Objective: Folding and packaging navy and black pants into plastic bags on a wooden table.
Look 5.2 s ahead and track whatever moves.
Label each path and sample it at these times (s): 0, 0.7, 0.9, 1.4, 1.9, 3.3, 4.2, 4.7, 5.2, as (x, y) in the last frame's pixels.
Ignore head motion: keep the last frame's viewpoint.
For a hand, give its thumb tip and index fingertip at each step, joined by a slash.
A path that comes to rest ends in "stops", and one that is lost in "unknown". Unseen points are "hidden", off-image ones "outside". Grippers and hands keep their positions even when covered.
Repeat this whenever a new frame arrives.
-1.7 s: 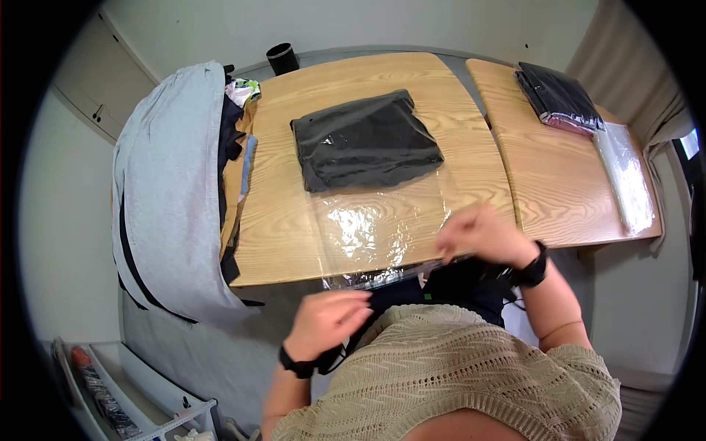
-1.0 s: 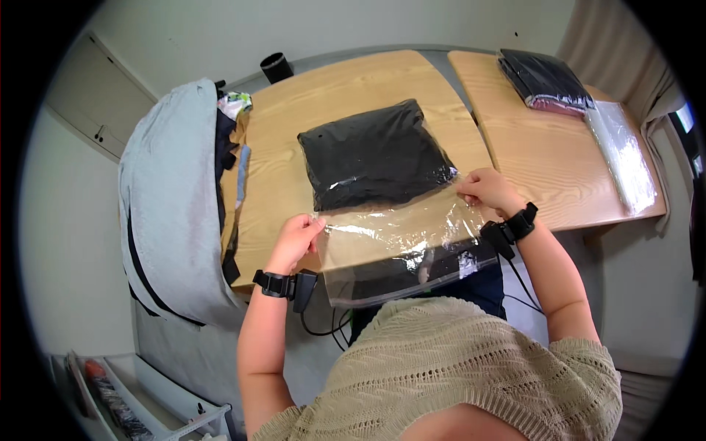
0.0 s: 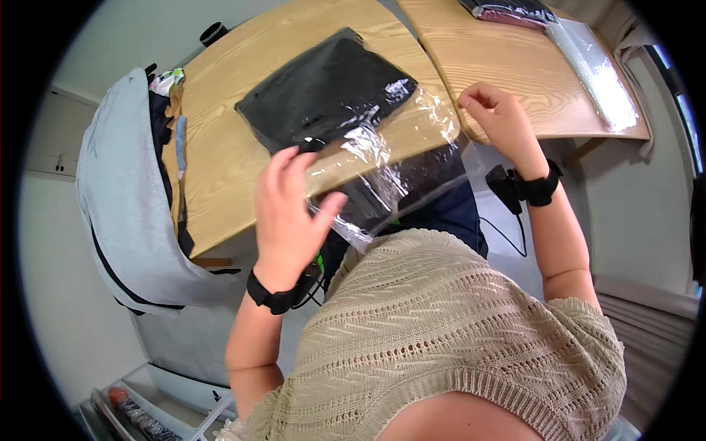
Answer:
folded black pants in clear plastic bag: (329, 99) (317, 105) (315, 103) (317, 95) (314, 94) (322, 120) (330, 121) (326, 124) (314, 122)
left hand: (337, 198)/(307, 154) (390, 167)/(390, 135) (399, 161)/(400, 128) (406, 155)/(402, 124) (347, 225)/(373, 200) (285, 213)/(289, 198) (260, 165)/(273, 184) (258, 172)/(272, 189) (258, 175)/(272, 189)
right hand: (464, 99)/(467, 100) (344, 115)/(335, 86) (322, 96)/(308, 81) (338, 69)/(364, 47) (461, 207)/(449, 204) (429, 154)/(417, 147) (429, 108)/(422, 121) (415, 90)/(415, 112) (336, 156)/(324, 126)

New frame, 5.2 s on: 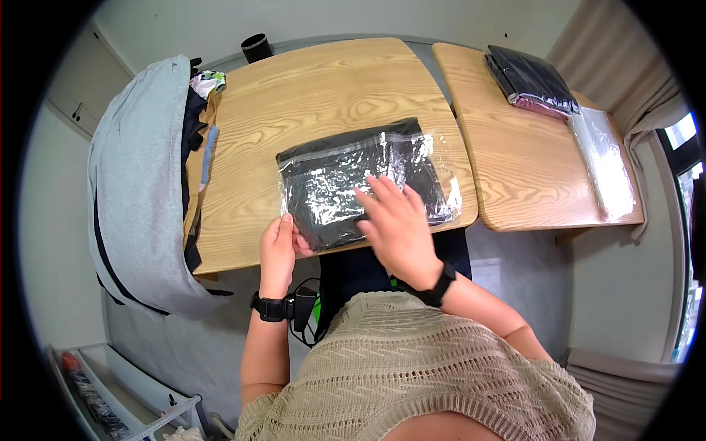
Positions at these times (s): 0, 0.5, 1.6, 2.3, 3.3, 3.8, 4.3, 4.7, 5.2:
folded black pants in clear plastic bag: (360, 185) (355, 181) (356, 180) (354, 185) (357, 177) (340, 139) (333, 130) (365, 192) (364, 198)
left hand: (287, 214)/(297, 231) (353, 215)/(348, 178) (341, 218)/(340, 192) (328, 213)/(337, 190) (297, 234)/(306, 201) (245, 136)/(242, 116) (276, 166)/(270, 158) (304, 201)/(302, 200) (339, 214)/(357, 179)
right hand: (370, 221)/(367, 191) (353, 214)/(352, 185) (412, 199)/(405, 170) (389, 209)/(389, 180) (428, 222)/(429, 198) (411, 145)/(409, 132) (409, 144)/(409, 133) (431, 173)/(438, 175) (383, 219)/(376, 186)

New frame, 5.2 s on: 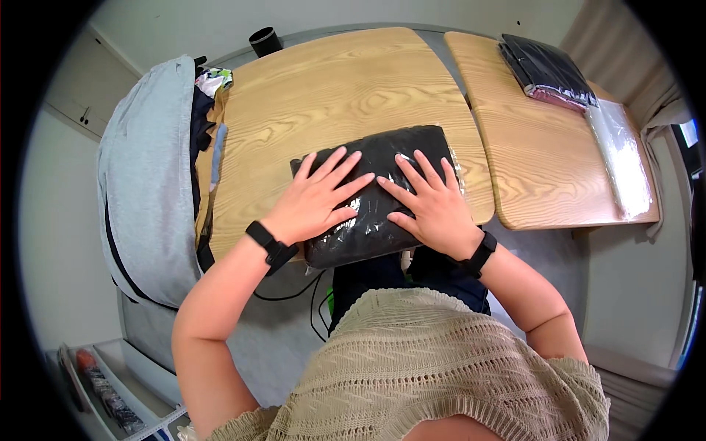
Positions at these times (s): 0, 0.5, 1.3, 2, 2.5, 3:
folded black pants in clear plastic bag: (375, 195) (373, 191) (377, 190) (377, 190) (375, 193) (383, 174)
right hand: (394, 217)/(387, 183) (392, 217)/(383, 182) (405, 213)/(406, 175) (410, 216)/(411, 171) (433, 231)/(435, 165) (467, 192)/(483, 179)

